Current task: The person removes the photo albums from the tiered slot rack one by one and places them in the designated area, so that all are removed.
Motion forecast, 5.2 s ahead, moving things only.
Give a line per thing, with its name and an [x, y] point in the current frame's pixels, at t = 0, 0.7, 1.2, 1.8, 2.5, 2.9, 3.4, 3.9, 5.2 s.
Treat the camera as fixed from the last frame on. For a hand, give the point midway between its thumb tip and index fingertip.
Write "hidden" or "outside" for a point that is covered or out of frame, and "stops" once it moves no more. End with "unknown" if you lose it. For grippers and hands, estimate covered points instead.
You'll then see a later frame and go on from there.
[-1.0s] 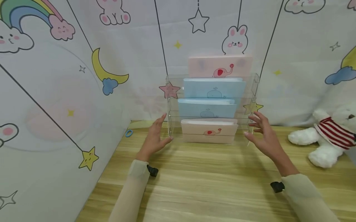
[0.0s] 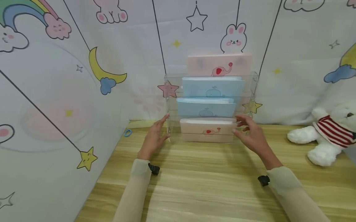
pink elephant photo album: [208, 131] [208, 131] [208, 131] [207, 130] [208, 131] [208, 130] [208, 125] [210, 123] [208, 130]
right hand: [230, 122] [225, 123] [222, 123] [221, 124] [221, 123] [221, 122] [223, 118] stops

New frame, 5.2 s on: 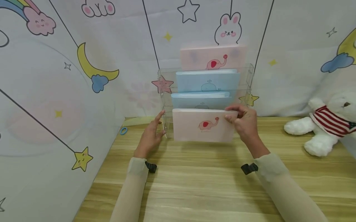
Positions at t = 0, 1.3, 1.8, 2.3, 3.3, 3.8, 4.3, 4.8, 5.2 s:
pink elephant photo album: [204, 126] [197, 146] [194, 147] [192, 150] stops
right hand: [221, 113] [212, 130] [209, 130] [206, 133] [202, 137] [202, 138] [206, 136] [213, 125] [217, 116]

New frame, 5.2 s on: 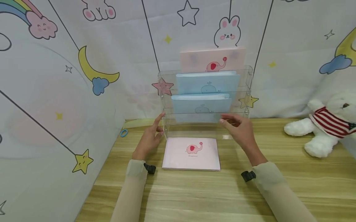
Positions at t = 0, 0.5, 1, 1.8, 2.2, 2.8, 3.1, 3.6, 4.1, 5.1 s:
blue whale photo album: [202, 109] [202, 109] [202, 109] [202, 109] [201, 109] [201, 109] [201, 109] [201, 109] [202, 110] [205, 102]
right hand: [217, 117] [224, 108] [224, 102] [217, 100] [214, 101] [210, 101] [210, 100] [210, 100] [211, 99] [215, 92]

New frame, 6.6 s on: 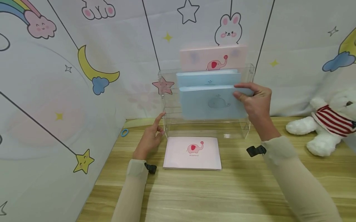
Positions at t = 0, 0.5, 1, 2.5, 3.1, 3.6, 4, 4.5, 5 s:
blue whale photo album: [215, 102] [224, 114] [234, 125] [255, 149] [253, 152] stops
right hand: [229, 89] [238, 100] [247, 112] [262, 130] [259, 134] [258, 136] [258, 128] [257, 109] [250, 98]

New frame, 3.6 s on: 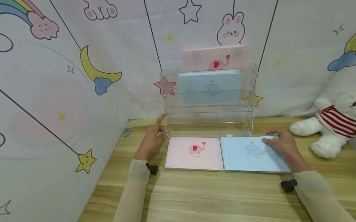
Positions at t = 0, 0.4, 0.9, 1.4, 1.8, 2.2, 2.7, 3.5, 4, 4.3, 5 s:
right hand: [261, 137] [261, 128] [260, 110] [253, 99] [248, 92] [243, 88] [239, 85] [232, 78] [223, 79] stops

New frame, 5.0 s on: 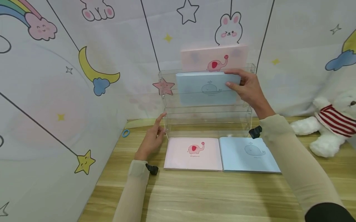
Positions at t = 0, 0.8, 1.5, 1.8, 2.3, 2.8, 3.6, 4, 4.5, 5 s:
blue whale photo album: [209, 89] [208, 89] [209, 88] [210, 85] [210, 77] [209, 75] [207, 87] [205, 104] [204, 120] [204, 137]
right hand: [221, 78] [221, 78] [223, 75] [225, 71] [226, 66] [229, 60] [228, 70] [224, 87] [223, 105] [222, 122]

